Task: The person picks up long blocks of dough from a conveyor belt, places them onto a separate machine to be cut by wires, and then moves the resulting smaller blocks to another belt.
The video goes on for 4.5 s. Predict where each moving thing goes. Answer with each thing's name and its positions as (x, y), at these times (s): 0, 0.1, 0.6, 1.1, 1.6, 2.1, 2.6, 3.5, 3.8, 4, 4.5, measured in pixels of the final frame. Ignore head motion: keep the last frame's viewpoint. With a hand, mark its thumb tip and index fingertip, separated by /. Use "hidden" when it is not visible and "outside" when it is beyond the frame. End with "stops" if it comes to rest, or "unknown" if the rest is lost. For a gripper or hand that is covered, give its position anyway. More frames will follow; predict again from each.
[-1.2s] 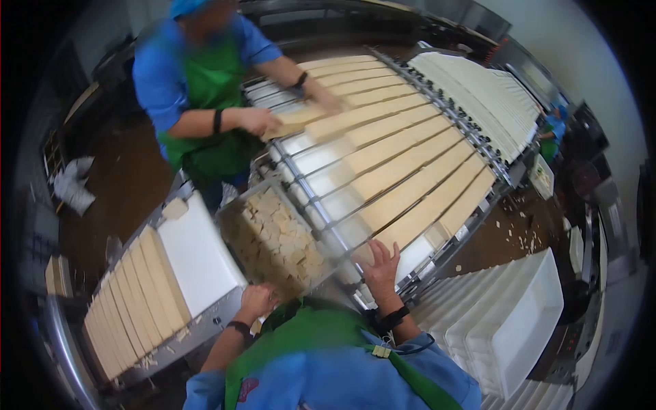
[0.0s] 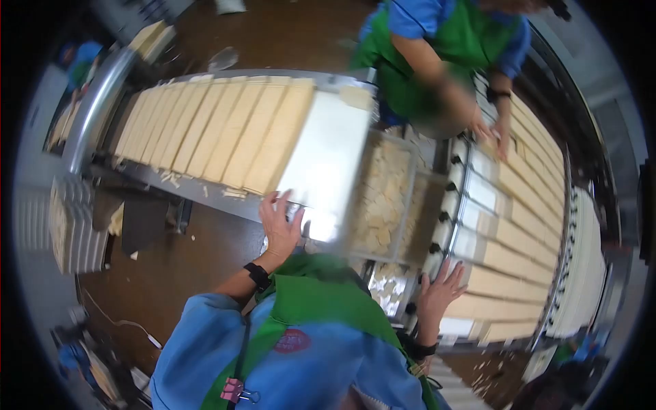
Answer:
long beige dough block: (282, 136) (282, 136) (283, 133) (302, 147) (369, 173) (455, 326) (449, 331) (479, 336) (471, 332) (474, 331) (481, 328)
small pale dough offcut: hidden hidden hidden hidden hidden hidden hidden (445, 329) (428, 306) (405, 250) hidden
left hand: (306, 216)/(295, 199) (282, 202)/(255, 185) (278, 185)/(252, 167) (293, 183)/(269, 163) (325, 200)/(320, 170) (424, 335)/(453, 315) (430, 347)/(449, 321) (433, 330)/(457, 317) (416, 307)/(436, 295) (397, 253)/(403, 230) (275, 195)/(248, 179)
right hand: (424, 276)/(447, 257) (401, 239)/(418, 214) (295, 94)/(305, 84) (321, 107)/(328, 90) (405, 163)/(424, 165) (491, 340)/(493, 341) (484, 325)/(485, 332) (437, 333)/(460, 323) (430, 328)/(457, 320) (427, 323)/(458, 316) (410, 231)/(420, 209)

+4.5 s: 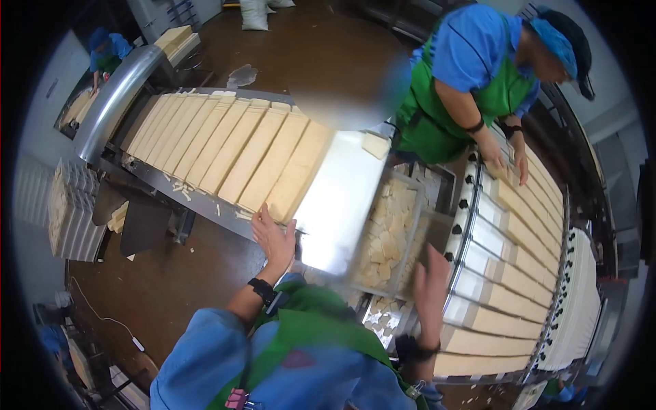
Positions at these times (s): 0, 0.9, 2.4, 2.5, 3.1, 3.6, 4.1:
long beige dough block: (299, 172) (342, 179) (509, 244) (511, 244) (511, 243) (514, 245) (515, 249)
left hand: (292, 224)/(267, 205) (313, 218)/(297, 187) (496, 229)/(503, 208) (493, 225)/(501, 209) (457, 216)/(465, 201) (385, 245)/(393, 236) (371, 256)/(377, 249)
right hand: (419, 269)/(430, 249) (372, 150)/(383, 152) (508, 236)/(522, 242) (502, 232)/(515, 236) (482, 223)/(486, 213) (479, 219)/(483, 215) (477, 221)/(481, 214)

